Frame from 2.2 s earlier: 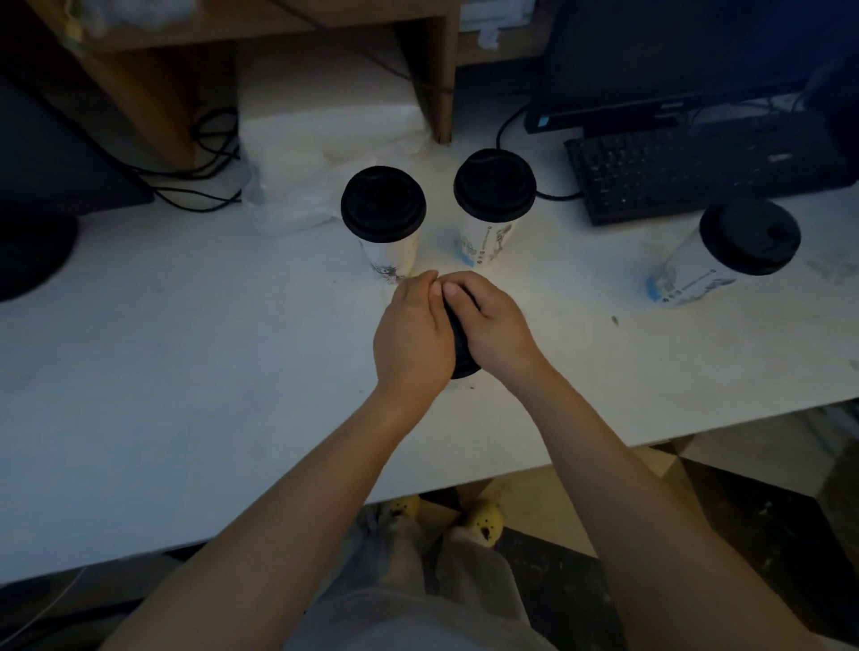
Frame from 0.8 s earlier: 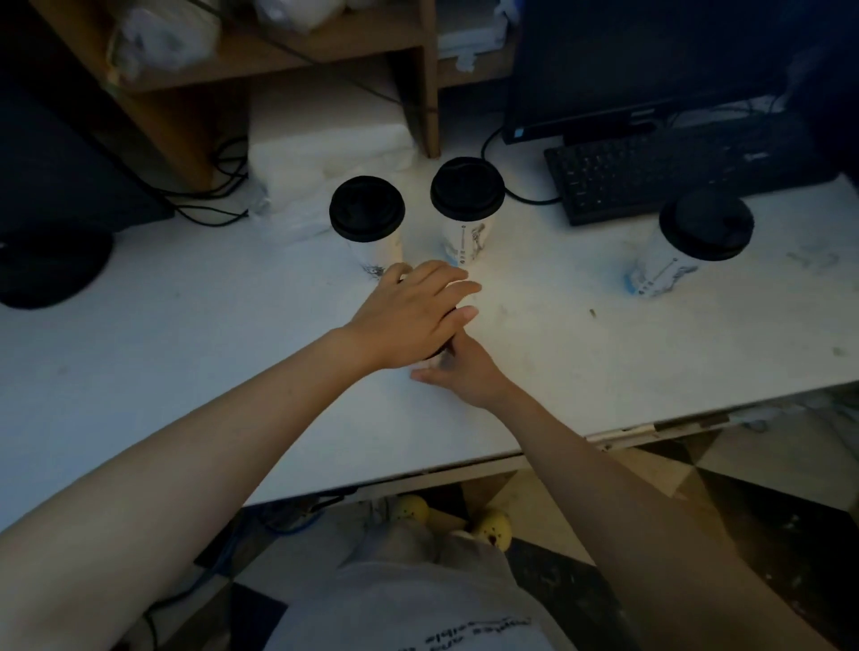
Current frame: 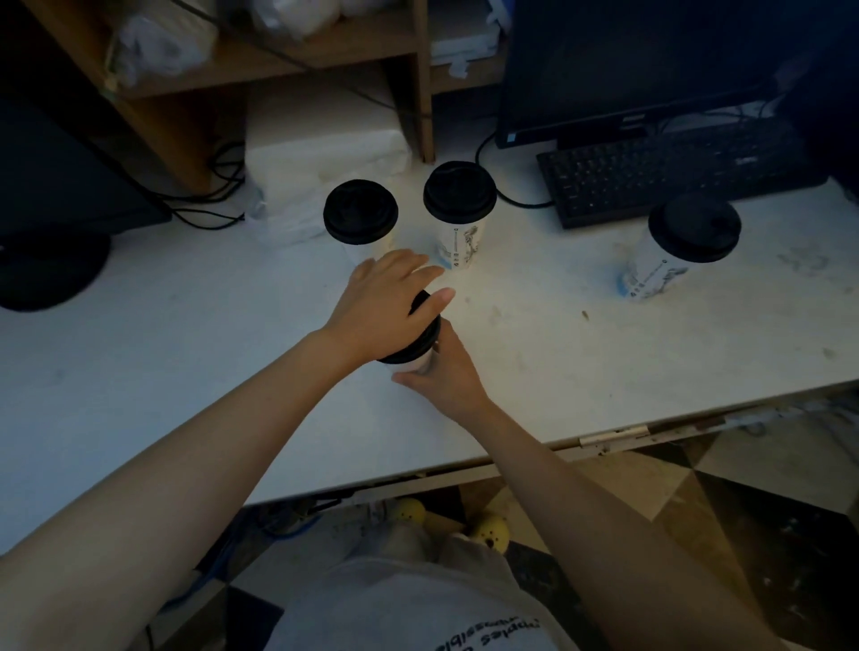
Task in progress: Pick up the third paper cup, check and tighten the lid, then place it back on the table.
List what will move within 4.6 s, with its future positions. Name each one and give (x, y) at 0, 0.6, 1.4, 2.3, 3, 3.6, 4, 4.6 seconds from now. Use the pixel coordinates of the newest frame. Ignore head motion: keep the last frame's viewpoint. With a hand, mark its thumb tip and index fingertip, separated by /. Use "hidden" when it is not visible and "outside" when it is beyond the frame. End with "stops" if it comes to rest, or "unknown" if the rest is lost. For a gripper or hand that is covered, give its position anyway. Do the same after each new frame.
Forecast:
white paper cup with black lid: (412, 341) (423, 331) (499, 124) (458, 148) (482, 147) (501, 139) (502, 65) (507, 5)
left hand: (450, 295)/(438, 268) (459, 294)/(451, 262) (479, 99)/outside (424, 149)/(390, 86) (432, 109)/(434, 98) (437, 127)/(430, 59) (470, 143)/(467, 80) (510, 118)/(502, 56)
right hand: (394, 376)/(414, 322) (402, 364)/(421, 312) (593, 99)/(532, 144) (539, 56)/(511, 108) (535, 132)/(563, 83) (564, 136)/(549, 107) (550, 20)/outside outside

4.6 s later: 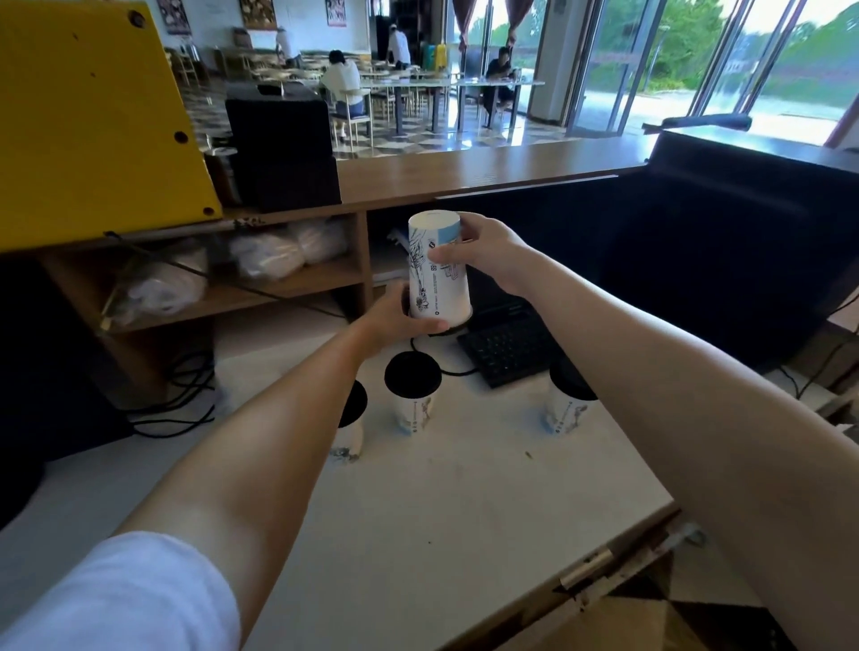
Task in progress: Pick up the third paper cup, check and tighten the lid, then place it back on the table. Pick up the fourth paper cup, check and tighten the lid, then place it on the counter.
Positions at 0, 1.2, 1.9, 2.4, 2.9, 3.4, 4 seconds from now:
white paper cup with black lid: (439, 273) (441, 298) (431, 234) (365, 339) (326, 472) (344, 477) (342, 477)
left hand: (454, 330)/(435, 292) (445, 286)/(420, 243) (435, 226)/(427, 203) (365, 351)/(353, 306) (324, 498)/(310, 438) (348, 504)/(327, 452) (429, 433)/(426, 399)
right hand: (428, 255)/(434, 225) (452, 355)/(455, 324) (424, 271)/(435, 240) (359, 387)/(377, 341) (321, 514)/(344, 455) (344, 519)/(357, 467) (460, 479)/(460, 451)

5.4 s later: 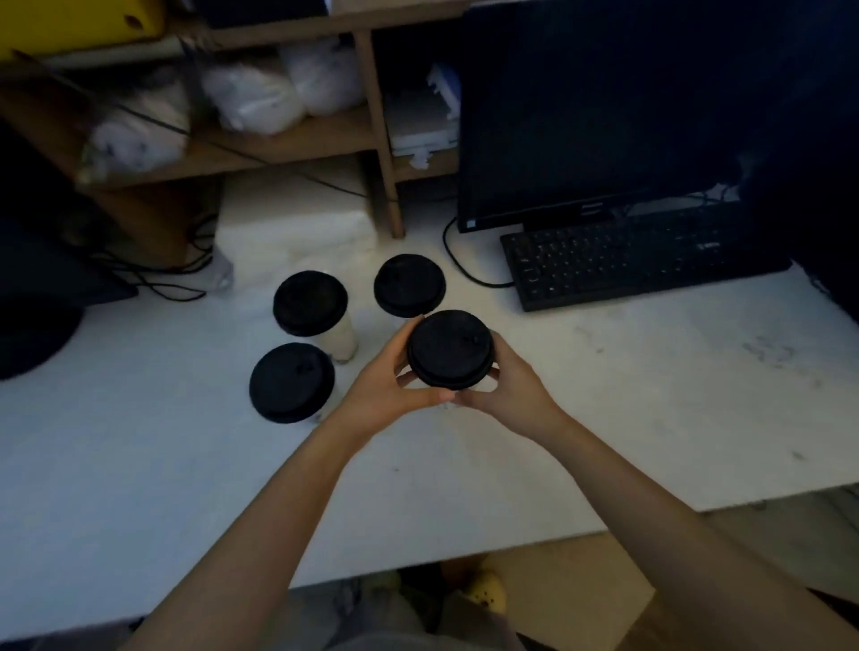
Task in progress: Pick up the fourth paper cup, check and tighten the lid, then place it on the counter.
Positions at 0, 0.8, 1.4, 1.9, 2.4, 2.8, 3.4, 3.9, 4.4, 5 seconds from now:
white paper cup with black lid: (450, 360) (414, 374) (418, 376) (413, 397) (418, 395) (414, 398) (426, 401) (426, 392) (425, 396) (424, 399)
left hand: (452, 394)/(434, 318) (386, 333)/(400, 320) (400, 329)/(416, 322) (409, 329)/(399, 322) (398, 345)/(408, 343) (414, 343)/(416, 335) (453, 359)/(443, 354) (463, 362)/(443, 323) (455, 343)/(448, 342) (454, 348)/(441, 350)
right hand: (449, 395)/(463, 329) (436, 329)/(416, 331) (442, 337)/(431, 332) (443, 368)/(447, 356) (432, 350)/(418, 342) (407, 405)/(435, 353) (401, 437)/(423, 372) (394, 417)/(430, 369) (401, 431)/(433, 375) (398, 427)/(426, 381)

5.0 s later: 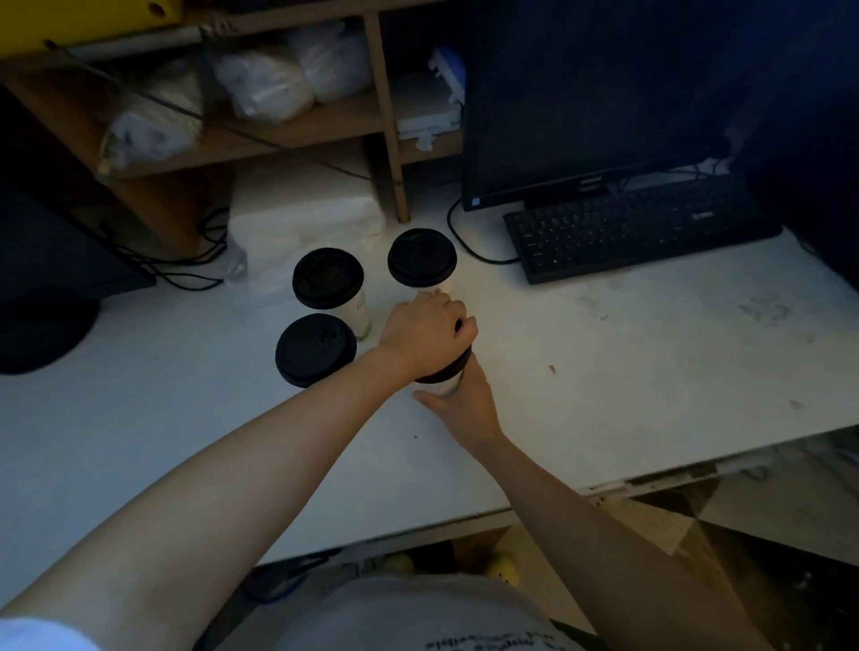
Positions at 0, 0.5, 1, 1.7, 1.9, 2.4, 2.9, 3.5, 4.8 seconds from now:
white paper cup with black lid: (442, 362) (429, 221) (410, 220) (416, 259) (414, 245) (425, 259) (435, 251) (435, 189) (442, 182)
left hand: (468, 313)/(455, 319) (443, 202)/(418, 127) (378, 260)/(349, 159) (385, 262)/(362, 201) (390, 273)/(355, 188) (399, 261)/(394, 221) (411, 283)/(395, 186) (452, 250)/(425, 195) (454, 166)/(414, 67)
right hand: (416, 395)/(440, 351) (432, 271)/(466, 194) (488, 164)/(456, 213) (466, 233)/(465, 218) (456, 223)/(451, 232) (462, 257)/(465, 207) (464, 236)/(480, 210) (405, 178)/(433, 105) (443, 251)/(453, 186)

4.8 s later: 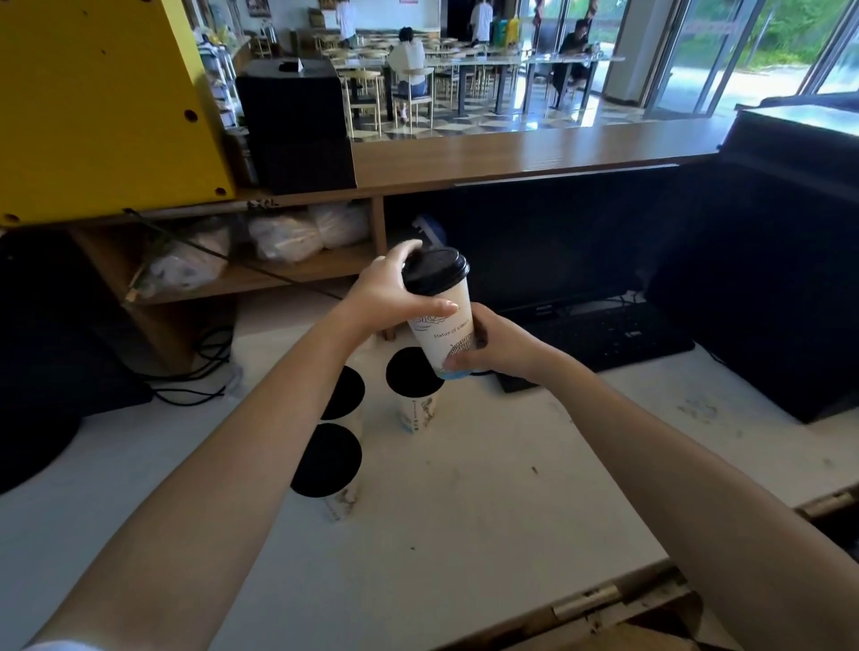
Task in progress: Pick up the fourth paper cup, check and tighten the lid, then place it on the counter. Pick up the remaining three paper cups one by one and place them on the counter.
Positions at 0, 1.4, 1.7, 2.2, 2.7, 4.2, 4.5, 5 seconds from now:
white paper cup with black lid: (442, 313) (419, 100) (405, 110) (394, 125) (398, 121) (393, 108) stops
white paper cup with black lid: (345, 401) (345, 401) (345, 401) (345, 401) (345, 401) (339, 395) (347, 364) (385, 212)
white paper cup with black lid: (415, 389) (415, 389) (415, 389) (415, 389) (415, 389) (417, 386) (418, 360) (458, 219)
left hand: (454, 303)/(421, 236) (431, 97)/(418, 89) (420, 114)/(405, 101) (410, 120)/(387, 110) (408, 148)/(384, 149) (345, 431)/(346, 390) (353, 395)/(354, 357) (394, 233)/(391, 205)
right hand: (443, 365)/(447, 315) (416, 139)/(424, 122) (404, 144)/(413, 129) (394, 152)/(403, 139) (414, 161)/(427, 151) (402, 406)/(423, 363) (404, 374)/(424, 335) (449, 227)/(466, 192)

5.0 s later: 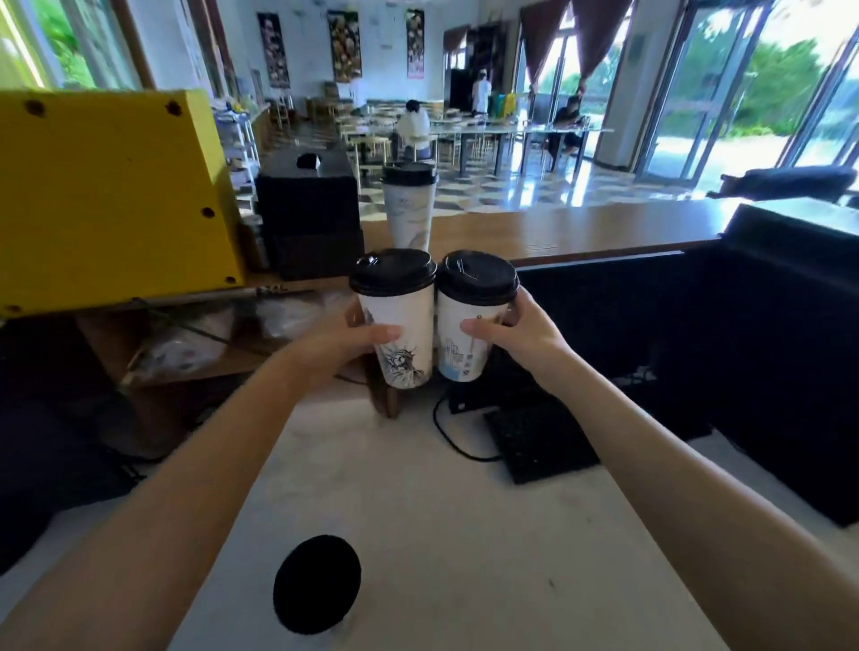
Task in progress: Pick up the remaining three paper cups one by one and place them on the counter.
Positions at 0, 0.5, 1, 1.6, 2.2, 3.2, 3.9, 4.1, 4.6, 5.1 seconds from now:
white paper cup with black lid: (321, 589) (321, 589) (321, 589) (321, 589) (321, 589) (321, 589) (321, 589) (335, 596) (360, 530) (513, 326)
white paper cup with black lid: (397, 318) (464, 227) (463, 221) (488, 206) (468, 208) stops
white paper cup with black lid: (470, 315) (541, 212) (510, 206) (529, 203) stops
left hand: (406, 339)/(403, 306) (491, 232)/(460, 213) (483, 222)/(460, 209) (515, 207)/(479, 195) (490, 214)/(458, 201) (462, 262)/(445, 255) (283, 542)/(309, 479) (285, 619)/(312, 522) (328, 542)/(350, 489) (506, 322)/(512, 284)
right hand: (462, 329)/(478, 291) (534, 208)/(550, 192) (498, 197)/(517, 188) (512, 205)/(540, 189) (511, 234)/(534, 219) (504, 260)/(520, 238) (384, 534)/(388, 470) (357, 630)/(352, 544) (364, 563)/(374, 495) (518, 348)/(523, 308)

